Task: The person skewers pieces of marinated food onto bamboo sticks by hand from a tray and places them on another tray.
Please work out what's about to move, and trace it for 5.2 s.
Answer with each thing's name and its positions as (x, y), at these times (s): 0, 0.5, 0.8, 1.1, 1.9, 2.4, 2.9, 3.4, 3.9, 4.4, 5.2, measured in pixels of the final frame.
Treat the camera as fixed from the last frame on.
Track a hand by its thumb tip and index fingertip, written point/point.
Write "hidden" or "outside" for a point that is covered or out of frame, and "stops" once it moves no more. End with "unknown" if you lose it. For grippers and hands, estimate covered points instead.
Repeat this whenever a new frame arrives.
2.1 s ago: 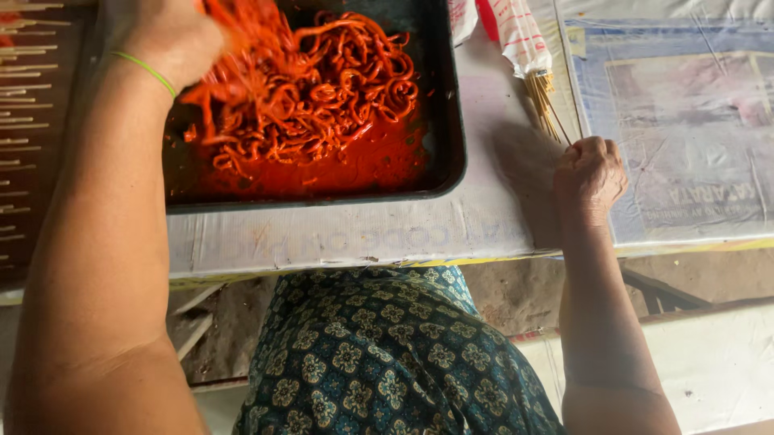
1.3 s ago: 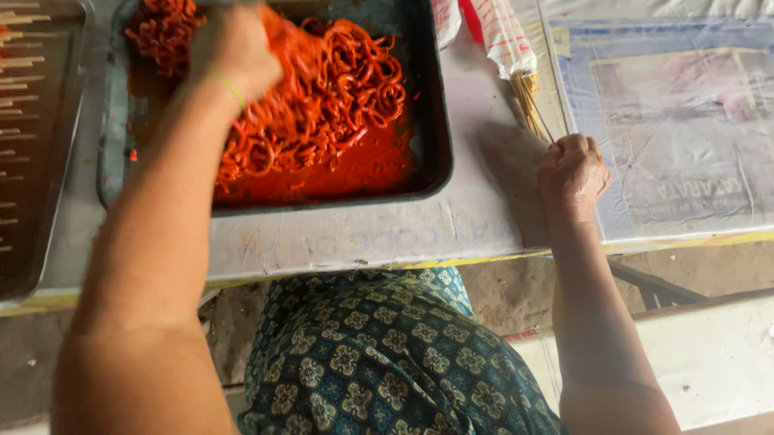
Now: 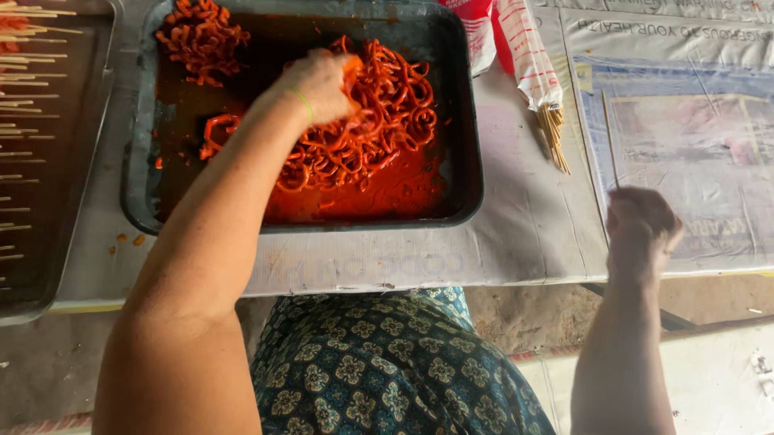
bamboo skewer: (611, 143) (539, 11) (517, 22) (511, 29) (488, 17) (427, 26) (389, 62) (383, 70) (390, 70) (388, 65) (391, 70)
red marinated intestine strand: hidden hidden hidden hidden (321, 33) (311, 54) (319, 63) (336, 61) (348, 54) (364, 50) (348, 48)
left hand: (342, 99)/(350, 52) (296, 85)/(309, 57) (313, 68)/(323, 58) (363, 102)/(353, 98) outside outside (311, 7)/(316, 2) (326, 14)/(331, 3) (338, 17)/(340, 2) (358, 30)/(365, 26) (330, 20)/(335, 12)
right hand: (618, 202)/(617, 190) (537, 36)/(539, 25) (518, 49)/(520, 45) (517, 52)/(520, 50) (500, 62)/(500, 57) (458, 85)/(457, 76) (436, 103)/(430, 102) (432, 106)/(427, 106) (433, 107)/(429, 103) (432, 107)/(427, 100) (440, 100)/(440, 92)

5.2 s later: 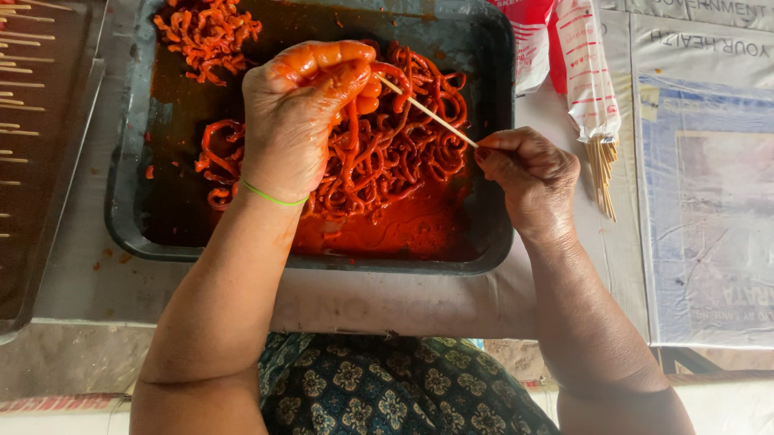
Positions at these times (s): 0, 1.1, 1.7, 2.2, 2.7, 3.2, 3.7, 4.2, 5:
red marinated intestine strand: (375, 91) (386, 93) (395, 93) (409, 94) stops
left hand: (356, 66)/(363, 52) (358, 67)/(365, 60) (390, 83)/(394, 72) (375, 78)/(383, 71) (365, 69)/(370, 57) (398, 85)/(409, 85) (363, 71)/(371, 61) (360, 70)/(365, 64) (358, 69)/(364, 62)

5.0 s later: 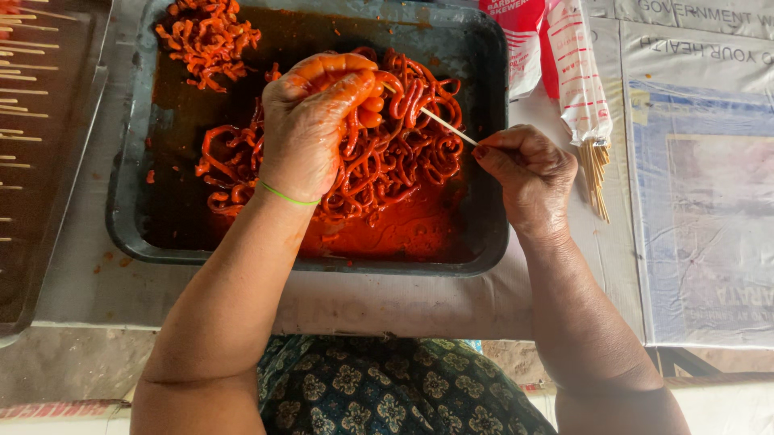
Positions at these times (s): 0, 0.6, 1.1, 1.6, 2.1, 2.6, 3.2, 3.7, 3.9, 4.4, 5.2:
left hand: (358, 75)/(364, 68) (371, 78)/(375, 67) (396, 89)/(407, 95) (372, 89)/(378, 76) (404, 117)/(418, 114) (368, 83)/(379, 76) (368, 81)/(373, 71) (388, 96)/(395, 80) (386, 101)/(398, 82) (368, 86)/(372, 80) (375, 86)/(380, 74)
right hand: (481, 153)/(487, 144) (476, 154)/(480, 144) (471, 159)/(470, 150) (484, 149)/(484, 145) (489, 149)/(488, 146) (491, 149)/(495, 144) (488, 153)/(492, 145) (479, 155)/(484, 147) (485, 152)/(483, 148) (489, 154)/(495, 147) (477, 156)/(484, 150)

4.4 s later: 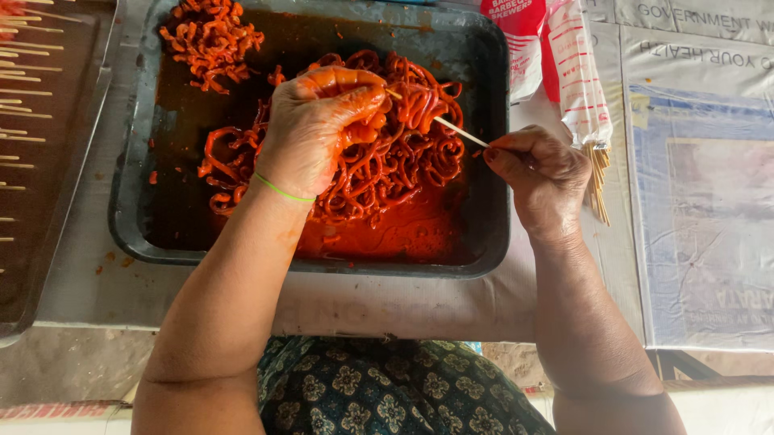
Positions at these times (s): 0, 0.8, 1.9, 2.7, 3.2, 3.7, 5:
bamboo skewer: (438, 120) (428, 120) (408, 108) (385, 124) (506, 82) (480, 69) (445, 76)
red marinated intestine strand: (416, 106) (405, 107) (453, 147) (438, 143) (509, 101) (494, 106) (473, 119)
left hand: (370, 88)/(374, 81) (377, 88)/(381, 76) (448, 142)/(458, 133) (450, 162)/(451, 146) (323, 106)/(324, 94) (297, 149)/(290, 142) (346, 61)/(344, 47)
right hand: (491, 156)/(496, 148) (478, 157)/(485, 152) (474, 166)/(468, 159) (468, 168)/(465, 165) (523, 140)/(525, 139) (516, 141)/(517, 140) (499, 151)/(496, 147)

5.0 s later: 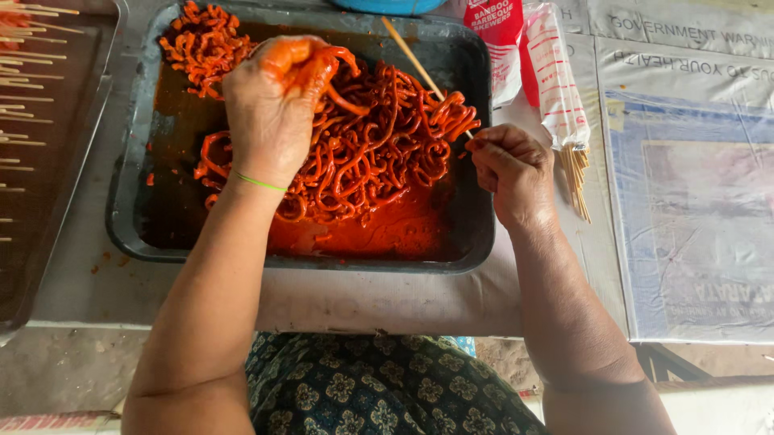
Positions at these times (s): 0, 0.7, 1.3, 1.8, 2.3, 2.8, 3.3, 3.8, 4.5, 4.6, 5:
bamboo skewer: (427, 77) (402, 105) (401, 112) (398, 113) (401, 117) (418, 100) (409, 114) (400, 110) (412, 117) (413, 117) (400, 110)
red marinated intestine strand: (455, 117) (438, 135) (437, 141) (437, 141) (435, 142) (454, 127) (446, 131) (438, 136) (446, 132) (448, 131) (437, 133)
red marinated intestine strand: (336, 82) (339, 105) (332, 115) (329, 117) (334, 115) (364, 84) (355, 95) (368, 96) (366, 104) (367, 104) (370, 95)
left hand: (331, 61)/(329, 48) (330, 73)/(333, 65) (323, 77)/(328, 60) (320, 73)/(324, 60) (330, 76)/(335, 69) (341, 86)/(350, 80) (325, 81)/(330, 71) (354, 91)/(364, 87) (330, 84)/(337, 73) (331, 85)/(338, 73) (355, 90)/(363, 84)
right hand: (480, 147)/(477, 143) (466, 155)/(459, 152) (463, 156)/(457, 154) (460, 155)/(456, 154) (459, 156)/(455, 155) (478, 143)/(476, 143) (471, 147)/(473, 143) (462, 149)/(464, 147) (472, 145)/(478, 139) (472, 145)/(478, 139) (461, 149)/(461, 146)

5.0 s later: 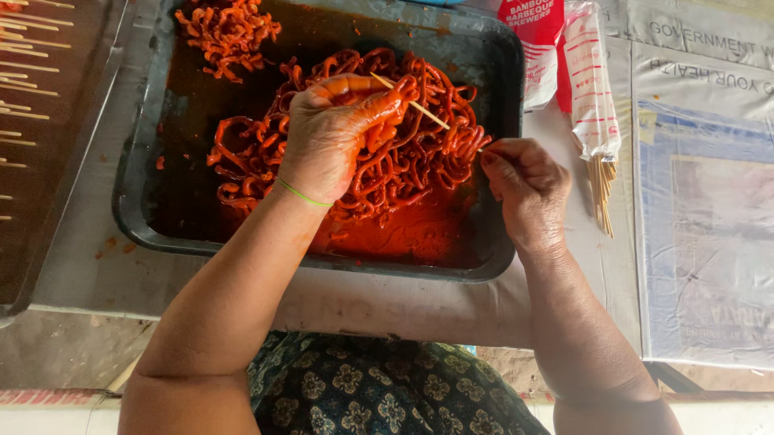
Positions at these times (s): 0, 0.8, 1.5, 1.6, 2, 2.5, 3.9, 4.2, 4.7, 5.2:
bamboo skewer: (428, 114) (438, 122) (432, 119) (430, 120) (450, 109) (438, 124) (444, 121) (443, 122) (441, 125) (432, 119)
red marinated intestine strand: (466, 141) (481, 138) (472, 141) (468, 141) (486, 135) (477, 144) (484, 139) (482, 140) (480, 143) (467, 143)
red marinated intestine strand: (400, 97) (403, 107) (404, 96) (404, 98) (421, 88) (403, 105) (407, 101) (405, 102) (404, 108) (400, 98)
left hand: (389, 93)/(397, 86) (361, 88)/(366, 80) (387, 94)/(389, 84) (388, 92)/(391, 83) (387, 104)/(399, 97) (362, 88)/(371, 77) (369, 92)/(375, 81) (367, 91)/(370, 79) (370, 90)/(373, 80) (374, 88)/(378, 73)
right hand: (490, 161)/(490, 157) (503, 156)/(510, 148) (490, 158)/(496, 155) (488, 159)/(491, 156) (508, 153)/(504, 154) (500, 156)/(504, 153) (506, 157)/(513, 149) (504, 158)/(511, 150) (504, 158)/(510, 153) (490, 160)/(489, 156)

